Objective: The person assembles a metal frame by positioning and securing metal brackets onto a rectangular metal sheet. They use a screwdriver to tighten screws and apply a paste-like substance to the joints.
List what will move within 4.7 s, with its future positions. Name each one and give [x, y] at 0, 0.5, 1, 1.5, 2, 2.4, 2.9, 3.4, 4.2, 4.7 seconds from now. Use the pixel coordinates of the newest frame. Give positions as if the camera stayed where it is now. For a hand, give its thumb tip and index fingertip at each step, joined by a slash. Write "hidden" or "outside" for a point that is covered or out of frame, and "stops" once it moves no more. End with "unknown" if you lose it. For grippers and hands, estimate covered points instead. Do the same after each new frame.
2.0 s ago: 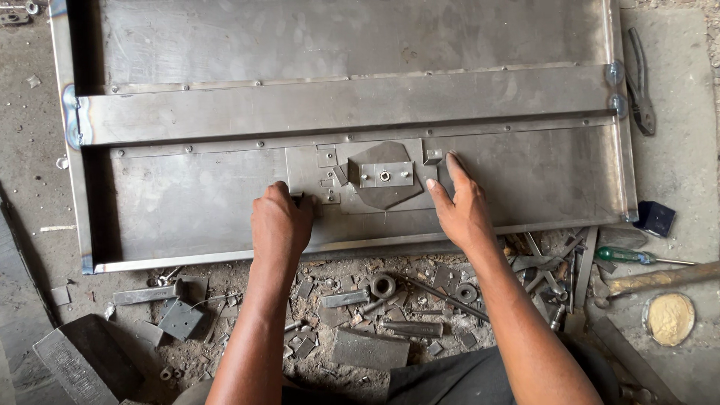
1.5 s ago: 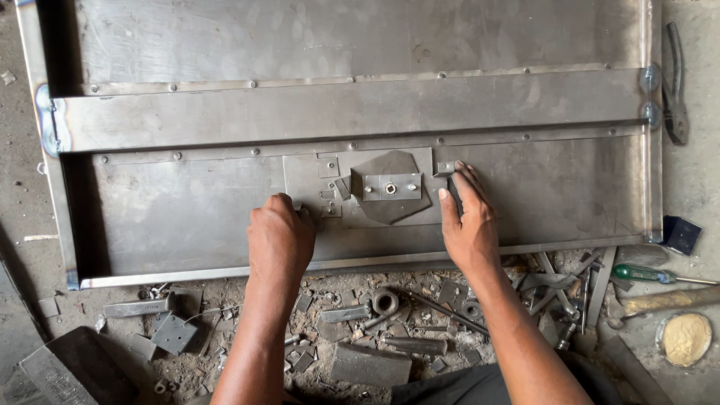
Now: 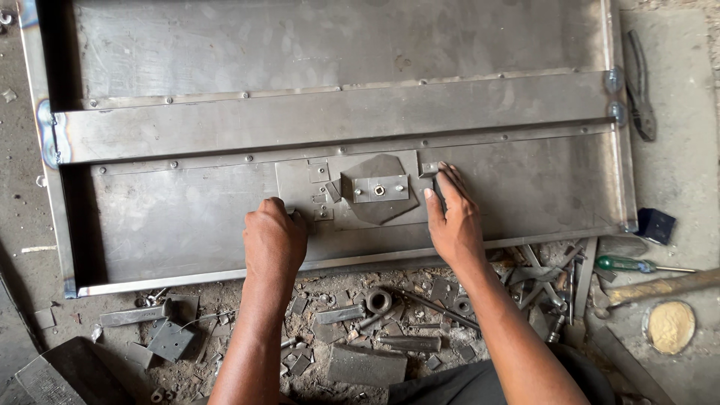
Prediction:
round tin of yellow paste: [671, 326] [671, 326] [671, 326] [671, 326] [671, 326] [671, 326] [687, 343] [708, 287] [489, 193] [489, 193]
left hand: [293, 214]/[283, 221] [297, 212]/[285, 218] [296, 211]/[287, 220] [297, 210]/[288, 219] [294, 222]/[272, 220] [295, 202]/[263, 207] [293, 206]/[260, 209] [311, 205]/[285, 216] [306, 209]/[279, 224] [302, 210]/[279, 229]
right hand: [430, 190]/[440, 168] [431, 191]/[441, 170] [429, 191]/[441, 169] [432, 190]/[442, 169] [426, 192]/[440, 168] [627, 259]/[666, 244] [649, 334]/outside [653, 288]/outside [520, 206]/[541, 165] [538, 206]/[543, 194]

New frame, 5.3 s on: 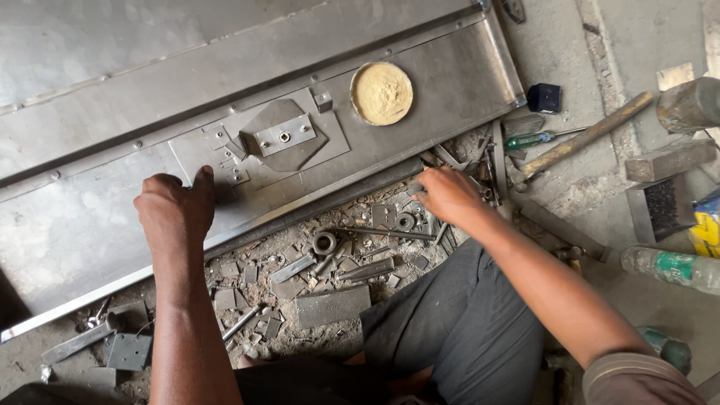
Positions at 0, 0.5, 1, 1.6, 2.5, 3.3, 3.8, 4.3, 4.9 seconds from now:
small thin applicator stick: hidden hidden [404, 165] [434, 112] [423, 120] [412, 125] [416, 127] stops
right hand: [414, 200]/[419, 196] [392, 223]/[403, 217] [408, 181]/[411, 171] [438, 113]/[443, 106] [427, 123]/[430, 112] [412, 127]/[414, 119] [423, 128]/[426, 128] stops

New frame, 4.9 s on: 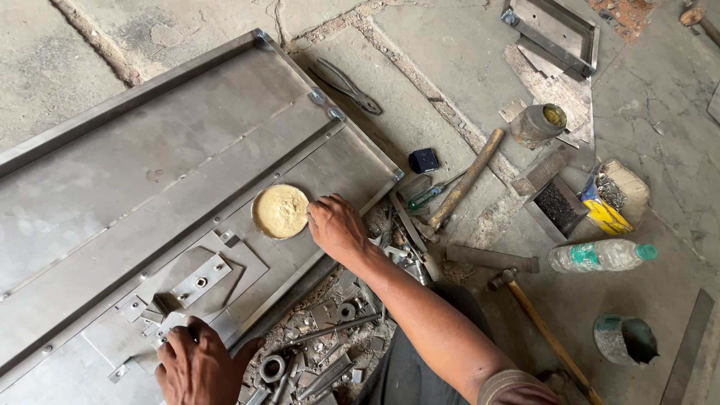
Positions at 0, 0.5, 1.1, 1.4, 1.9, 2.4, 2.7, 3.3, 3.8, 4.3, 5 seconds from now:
left hand: [262, 343]/[190, 327] [260, 343]/[197, 329] [254, 347]/[198, 327] [250, 350]/[198, 329] [248, 349]/[196, 326] [246, 350]/[205, 332] [247, 349]/[203, 329] [246, 350]/[204, 330] [247, 348]/[203, 328] [246, 348]/[201, 326] [245, 349]/[206, 331]

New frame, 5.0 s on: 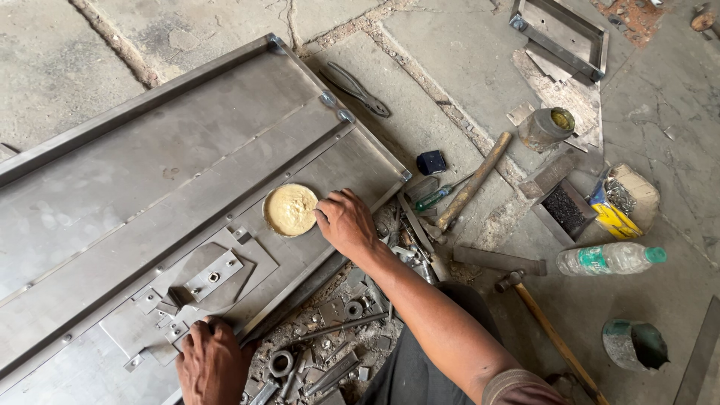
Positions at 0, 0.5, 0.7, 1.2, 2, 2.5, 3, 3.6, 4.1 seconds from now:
small thin applicator stick: [313, 209] [310, 209] [311, 208] [309, 209] [311, 208] [317, 206] [312, 204] [301, 200] [246, 212]
left hand: [256, 345]/[219, 327] [258, 345]/[219, 331] [258, 344]/[219, 332] [256, 345]/[221, 333] [256, 346]/[214, 328] [238, 345]/[216, 324] [238, 338]/[228, 330] [238, 324]/[229, 323] [243, 337]/[221, 319]
right hand: [317, 213]/[322, 210] [316, 212]/[321, 209] [317, 211]/[321, 208] [315, 212]/[321, 209] [315, 211]/[319, 209] [321, 206]/[322, 198] [318, 206]/[317, 199] [305, 198]/[306, 191] [256, 211]/[253, 213]

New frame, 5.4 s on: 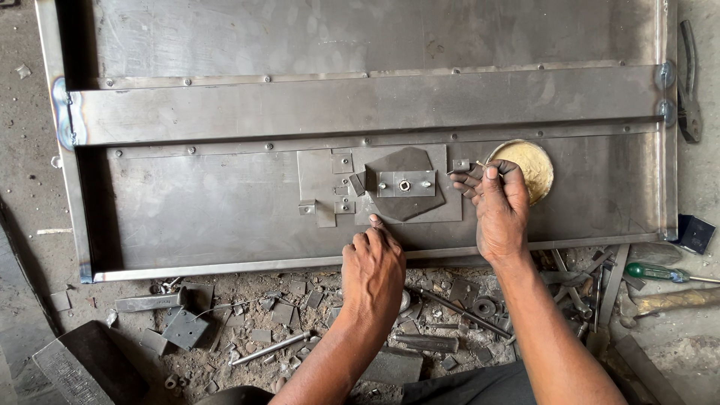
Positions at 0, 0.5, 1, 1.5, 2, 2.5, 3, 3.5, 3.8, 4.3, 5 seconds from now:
small thin applicator stick: [485, 166] [484, 164] [413, 189] [405, 185] [403, 184] [429, 184] [553, 194] [532, 187] [361, 193] [338, 187] [332, 185]
left hand: [383, 266]/[372, 218] [382, 270]/[373, 221] [383, 260]/[372, 215] [387, 253]/[375, 212] [388, 255]/[376, 217] [382, 262]/[378, 231] [385, 255]/[380, 226] [388, 256]/[383, 230] [390, 254]/[379, 221] [393, 250]/[384, 239] [394, 252]/[387, 239]
right hand: [490, 170]/[484, 169] [490, 171]/[485, 169] [423, 197]/[425, 184] [411, 190]/[413, 181] [417, 180]/[422, 190] [445, 188]/[450, 182] [562, 199]/[567, 193] [532, 192]/[540, 185] [374, 196]/[374, 187] [348, 190]/[346, 182] [338, 189]/[337, 181]

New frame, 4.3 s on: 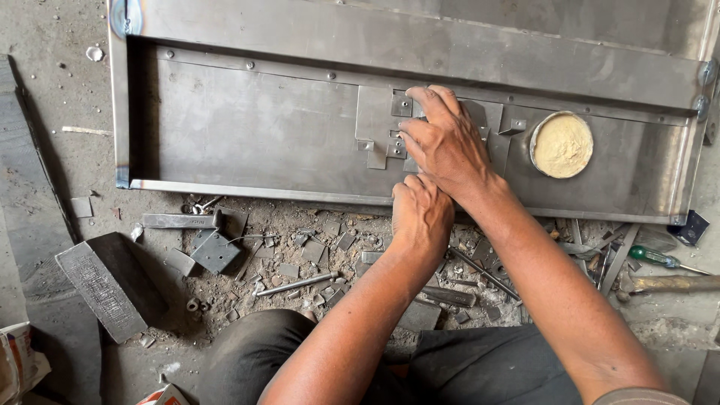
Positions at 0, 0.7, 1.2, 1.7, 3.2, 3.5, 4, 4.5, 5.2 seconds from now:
small thin applicator stick: [397, 135] [392, 132] [393, 134] [394, 137] [393, 136] [393, 135] [391, 134] [394, 136] [597, 127]
right hand: [407, 139]/[407, 130] [398, 136]/[399, 128] [400, 131]/[406, 129] [400, 140]/[408, 136] [399, 140]/[405, 135] [401, 138]/[410, 138] [393, 136]/[399, 130] [396, 140]/[402, 136] [599, 138]/[606, 128]

